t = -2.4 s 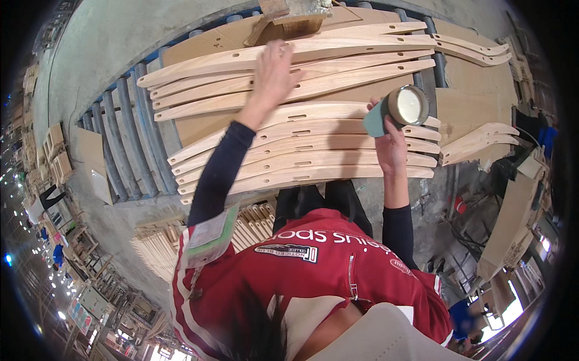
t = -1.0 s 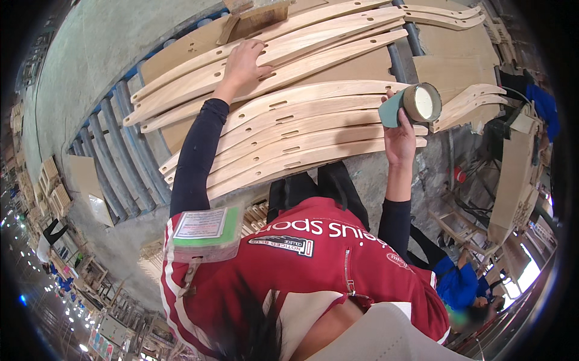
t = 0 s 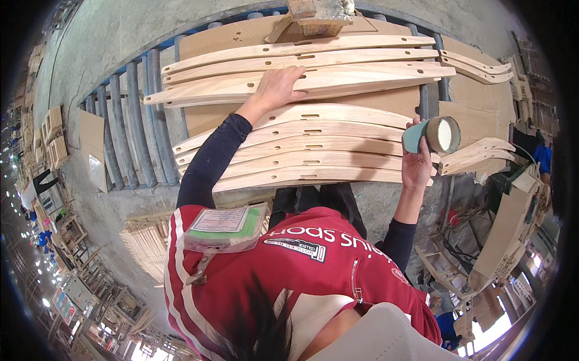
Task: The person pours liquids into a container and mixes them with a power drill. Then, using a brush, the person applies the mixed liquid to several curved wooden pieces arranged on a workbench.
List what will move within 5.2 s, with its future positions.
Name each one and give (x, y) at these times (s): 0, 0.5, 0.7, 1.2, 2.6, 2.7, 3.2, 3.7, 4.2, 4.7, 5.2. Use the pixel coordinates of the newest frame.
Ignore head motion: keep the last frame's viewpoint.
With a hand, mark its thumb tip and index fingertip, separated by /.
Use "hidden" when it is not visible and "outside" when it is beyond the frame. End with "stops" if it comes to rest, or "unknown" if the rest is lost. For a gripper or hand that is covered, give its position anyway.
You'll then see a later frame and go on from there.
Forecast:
cup of white liquid with green pad: (440, 135) (438, 135) (438, 133) (445, 133) (391, 99) (378, 95) (352, 71) (322, 77) (352, 67) (380, 65) (384, 64)
curved slotted wooden piece: (301, 80) (299, 59) (299, 66) (281, 64) (148, 108) (149, 127) stops
thin wooden-handled brush: (366, 21) (366, 21) (366, 21) (366, 21) (366, 21) (366, 21) (366, 21) (356, 16) (430, 75) (437, 87) (438, 88)
left hand: (305, 93)/(301, 73) (303, 72)/(299, 54) (305, 78)/(303, 58) (288, 77)/(281, 58) (161, 114)/(151, 113) (194, 102)/(187, 97) (334, 85)/(336, 80) (305, 89)/(300, 84) (329, 63)/(328, 59) (362, 54)/(356, 51) (364, 51)/(360, 50)
right hand: (424, 138)/(424, 121) (422, 138)/(422, 122) (422, 136)/(421, 120) (432, 135)/(429, 117) (378, 112)/(369, 97) (363, 108)/(355, 93) (352, 97)/(345, 78) (361, 15)/(353, 18) (436, 80)/(431, 76) (423, 88)/(424, 83) (426, 91)/(425, 89)

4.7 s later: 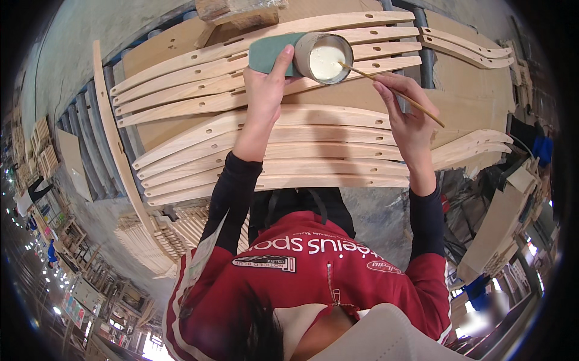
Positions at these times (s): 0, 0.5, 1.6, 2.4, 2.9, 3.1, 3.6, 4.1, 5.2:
cup of white liquid with green pad: (321, 58) (326, 55) (179, 173) (88, 190) (91, 188) (94, 190) (101, 195) (101, 197) (84, 192)
thin wooden-handled brush: (393, 90) (394, 92) (189, 165) (77, 180) (74, 173) (77, 167) (81, 155) (81, 154) (66, 188)
left hand: (290, 47)/(289, 44) (294, 44)/(294, 41) (162, 186)/(165, 173) (88, 200)/(90, 195) (91, 198)/(94, 193) (95, 200)/(97, 195) (102, 204)/(104, 201) (102, 206)/(104, 202) (84, 200)/(85, 195)
right hand: (380, 86)/(381, 79) (385, 90)/(384, 86) (190, 162)/(193, 156) (73, 179)/(75, 177) (71, 175)/(73, 172) (72, 169)/(74, 165) (77, 160)/(79, 156) (78, 159)/(80, 156) (64, 192)/(66, 188)

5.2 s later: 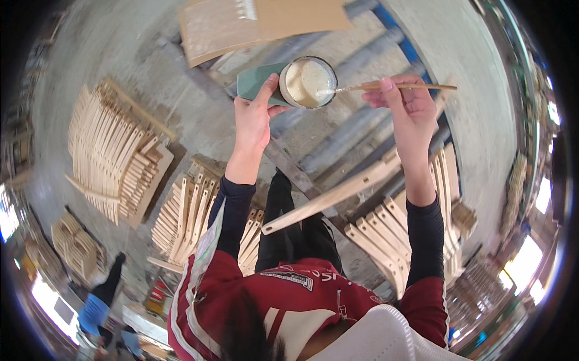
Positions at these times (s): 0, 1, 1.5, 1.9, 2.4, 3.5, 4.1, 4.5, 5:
cup of white liquid with green pad: (306, 83) (427, 272) (423, 280) (426, 273) (421, 271) (424, 262) stops
thin wooden-handled brush: (389, 87) (432, 298) (425, 300) (445, 294) (447, 263) (444, 259) (445, 261) (449, 257) (451, 257)
left hand: (276, 79)/(280, 74) (431, 265)/(430, 259) (429, 274)/(427, 269) (432, 267)/(429, 262) (426, 265)/(424, 261) (430, 254)/(427, 251) stops
right hand: (386, 82)/(384, 81) (433, 299)/(433, 296) (427, 301)/(426, 297) (447, 292)/(445, 289) (448, 261)/(447, 261) (446, 258)/(444, 258) (447, 260)/(446, 259) (451, 256)/(450, 256) (451, 255)/(450, 256)

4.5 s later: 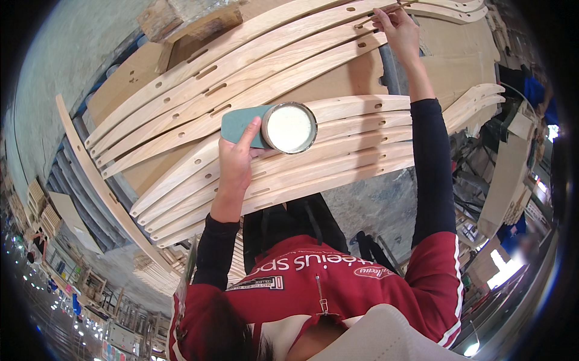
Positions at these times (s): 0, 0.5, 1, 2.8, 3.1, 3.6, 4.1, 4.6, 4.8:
cup of white liquid with green pad: (287, 128) (284, 126) (278, 109) (286, 80) (284, 100) (274, 102) (270, 104) (263, 108) (260, 109)
thin wooden-handled brush: (385, 14) (384, 12) (378, 9) (397, 4) outside outside outside outside outside
left hand: (255, 119)/(257, 114) (250, 119)/(253, 114) (246, 103)/(246, 99) (248, 71)/(249, 67) (249, 91)/(251, 87) (240, 95)/(241, 91) (238, 97)/(238, 93) (228, 102)/(232, 97) (226, 103)/(230, 98)
right hand: (381, 9)/(384, 11) (376, 9)/(381, 12) (369, 10)/(373, 11) outside outside outside outside outside outside

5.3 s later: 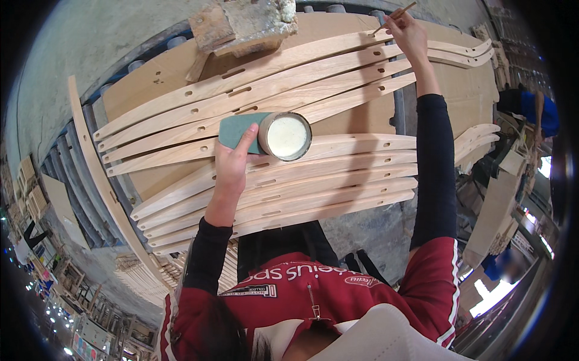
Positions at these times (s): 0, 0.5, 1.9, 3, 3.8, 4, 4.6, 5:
cup of white liquid with green pad: (283, 136) (281, 151) (246, 260) (231, 245) (230, 250) (227, 249) (232, 236) (240, 242)
thin wooden-handled brush: (394, 18) (436, 43) (301, 287) (312, 230) (300, 231) (297, 232) (291, 270) (283, 268)
left hand: (252, 125)/(254, 122) (250, 148)/(248, 140) (219, 261)/(218, 249) (211, 243)/(212, 234) (208, 248)/(211, 239) (205, 247)/(207, 238) (210, 233)/(213, 223) (218, 238)/(220, 226)
right hand: (383, 17)/(389, 18) (433, 40)/(430, 36) (286, 289)/(288, 282) (310, 229)/(312, 225) (291, 228)/(295, 227) (291, 230)/(292, 228) (289, 271)/(289, 266) (280, 269)/(280, 262)

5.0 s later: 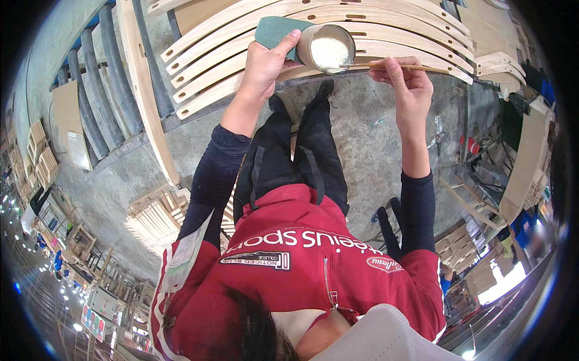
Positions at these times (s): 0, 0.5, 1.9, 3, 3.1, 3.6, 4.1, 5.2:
cup of white liquid with green pad: (324, 49) (322, 48) (289, 68) (322, 27) (329, 26) (313, 32) (306, 42) (310, 24)
thin wooden-handled brush: (391, 66) (397, 46) (382, 39) (375, 35) (380, 34) (395, 25) (383, 22) (397, 27)
left hand: (299, 33)/(298, 31) (297, 33)/(296, 33) (264, 57)/(264, 56) (297, 11)/(298, 12) (304, 9)/(303, 11) (289, 17)/(287, 18) (282, 26)/(280, 28) (285, 11)/(283, 11)
right hand: (388, 62)/(385, 60) (408, 49)/(405, 47) (372, 37)/(373, 34) (395, 34)/(389, 33) (395, 32)/(390, 33) (400, 23)/(399, 24) (383, 20)/(384, 20) (399, 25)/(396, 23)

